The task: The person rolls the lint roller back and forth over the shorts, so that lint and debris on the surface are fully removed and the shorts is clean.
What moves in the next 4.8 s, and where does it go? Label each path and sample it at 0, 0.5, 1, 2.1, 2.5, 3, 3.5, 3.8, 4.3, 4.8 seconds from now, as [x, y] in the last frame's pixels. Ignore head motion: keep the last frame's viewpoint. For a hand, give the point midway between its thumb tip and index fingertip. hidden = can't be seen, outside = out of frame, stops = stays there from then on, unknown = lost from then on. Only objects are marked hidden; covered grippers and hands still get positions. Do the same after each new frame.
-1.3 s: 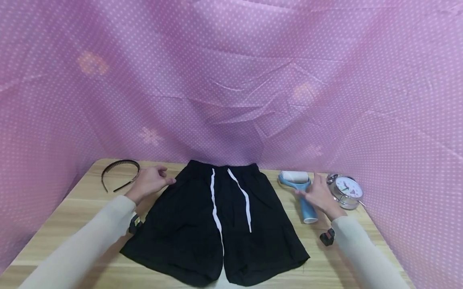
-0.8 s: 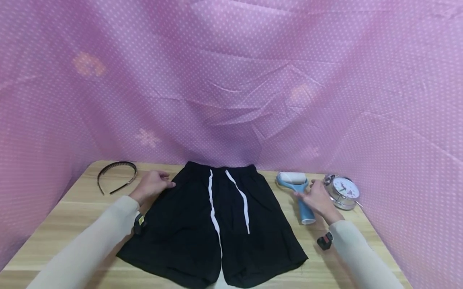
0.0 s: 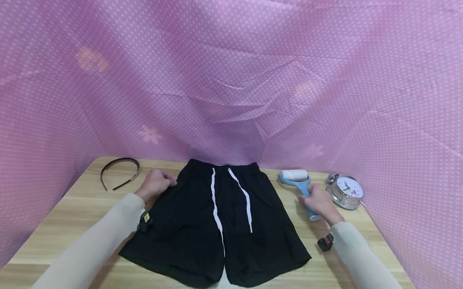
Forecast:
blue lint roller with white roll: [301, 186] [294, 168] [270, 148] [196, 159] [195, 165] [195, 166] [196, 167] [197, 166] [201, 167] [206, 166]
right hand: [300, 195] [299, 176] [276, 156] [204, 160] [202, 164] [201, 165] [203, 167] [204, 166] [208, 166] [212, 165]

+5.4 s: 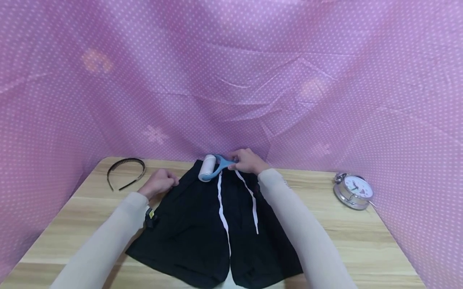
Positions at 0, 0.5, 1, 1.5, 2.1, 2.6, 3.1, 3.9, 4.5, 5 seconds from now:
blue lint roller with white roll: [219, 165] [224, 166] [229, 165] [232, 167] [242, 166] [246, 167] [249, 167] [262, 169] [266, 169] [271, 169]
right hand: [227, 166] [230, 165] [237, 166] [239, 166] [249, 167] [254, 168] [256, 168] [269, 169] [274, 169] [280, 168]

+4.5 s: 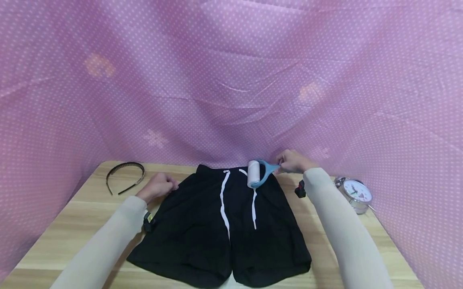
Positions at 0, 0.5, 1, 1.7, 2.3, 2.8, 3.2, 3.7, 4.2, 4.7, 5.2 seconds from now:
blue lint roller with white roll: [265, 171] [270, 171] [274, 171] [286, 174] [304, 175] [308, 176] [291, 166] [238, 166] [191, 189] [184, 195] [188, 198]
left hand: [172, 187] [173, 187] [173, 187] [173, 187] [174, 187] [175, 189] [167, 197] [165, 202] [161, 205] [156, 206] [160, 207]
right hand: [273, 171] [278, 171] [281, 171] [294, 174] [312, 176] [317, 180] [301, 173] [249, 169] [202, 188] [193, 195] [197, 199]

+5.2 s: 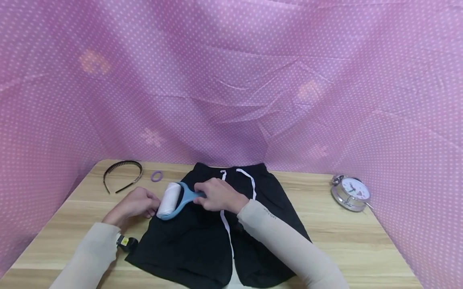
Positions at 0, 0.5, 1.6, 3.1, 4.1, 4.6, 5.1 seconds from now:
blue lint roller with white roll: [184, 197] [193, 198] [226, 196] [256, 195] [274, 194] [286, 195] [297, 197]
right hand: [194, 198] [202, 198] [234, 197] [266, 196] [284, 195] [297, 197] [308, 199]

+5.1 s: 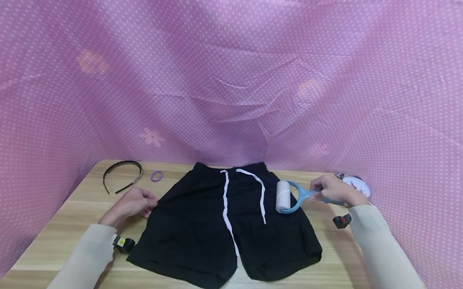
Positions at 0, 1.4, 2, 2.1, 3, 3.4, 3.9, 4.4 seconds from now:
blue lint roller with white roll: [297, 196] [327, 202] [331, 202] [330, 202] [226, 184] [171, 223] [166, 231] [167, 231]
left hand: [155, 204] [155, 204] [155, 204] [155, 204] [144, 225] [143, 227] stops
right hand: [309, 198] [338, 204] [341, 206] [340, 206] [238, 190] [186, 222] [177, 231] [177, 232]

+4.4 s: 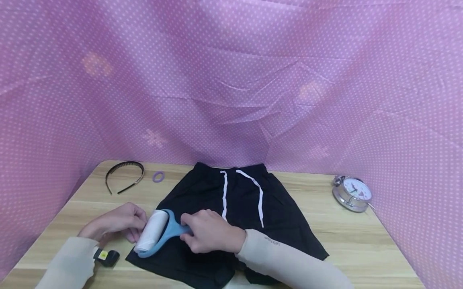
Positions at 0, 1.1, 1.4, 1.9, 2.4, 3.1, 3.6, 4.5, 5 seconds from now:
blue lint roller with white roll: [169, 231] [193, 234] [203, 234] [221, 234] [229, 231] [237, 227] [244, 225] [272, 226] [285, 228]
left hand: [143, 227] [144, 226] [144, 225] [143, 224] [140, 224] [137, 223] [136, 223] [131, 221] [131, 222]
right hand: [180, 232] [206, 236] [216, 235] [235, 232] [243, 230] [250, 226] [258, 224] [284, 226] [298, 229]

